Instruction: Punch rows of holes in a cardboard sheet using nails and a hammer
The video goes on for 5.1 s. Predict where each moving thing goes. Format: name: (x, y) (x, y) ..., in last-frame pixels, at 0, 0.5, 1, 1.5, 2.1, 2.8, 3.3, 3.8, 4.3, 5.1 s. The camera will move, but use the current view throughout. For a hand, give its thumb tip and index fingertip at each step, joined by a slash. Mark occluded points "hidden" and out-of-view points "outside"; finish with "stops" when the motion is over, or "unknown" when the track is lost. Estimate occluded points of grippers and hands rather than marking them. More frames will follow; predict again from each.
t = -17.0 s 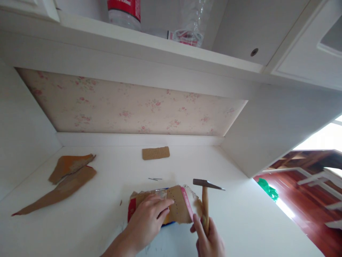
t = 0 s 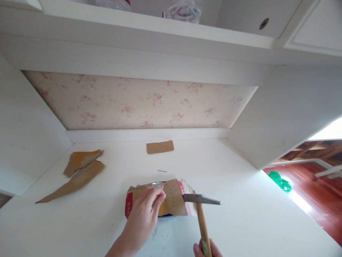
hammer with wooden handle: hidden hidden (220, 197) (226, 198) (230, 194) (222, 191) (220, 195) (219, 200) (214, 207) (212, 207)
torn cardboard sheet with red and pink stripes: (165, 198) (165, 198) (169, 198) (177, 201) (176, 204) (182, 188) (185, 185) (177, 195) (172, 201) (171, 200)
thin metal nail: (163, 191) (159, 196) (158, 199) (156, 195) (154, 191) (180, 186) (184, 189) (176, 194) (169, 200) (173, 200)
left hand: (163, 196)/(164, 198) (155, 197)/(156, 197) (153, 201)/(156, 201) (151, 190)/(154, 190) (151, 180)/(154, 185) (173, 179)/(176, 183) (181, 184)/(182, 187) (173, 191)/(174, 194) (166, 198)/(167, 200) (171, 199)/(172, 201)

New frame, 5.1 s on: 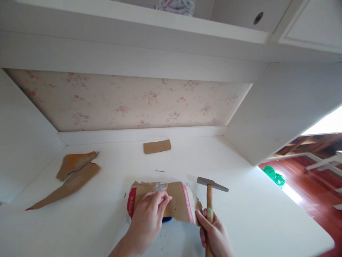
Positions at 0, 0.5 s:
hammer with wooden handle: (209, 205) (217, 202)
right hand: (197, 207)/(203, 219) (209, 205)/(207, 216)

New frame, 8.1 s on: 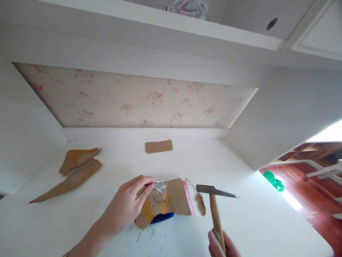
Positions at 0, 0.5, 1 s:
thin metal nail: (160, 181) (137, 206) (141, 205)
left hand: (150, 186)/(153, 186) (128, 208)/(128, 205) (134, 205)/(135, 204)

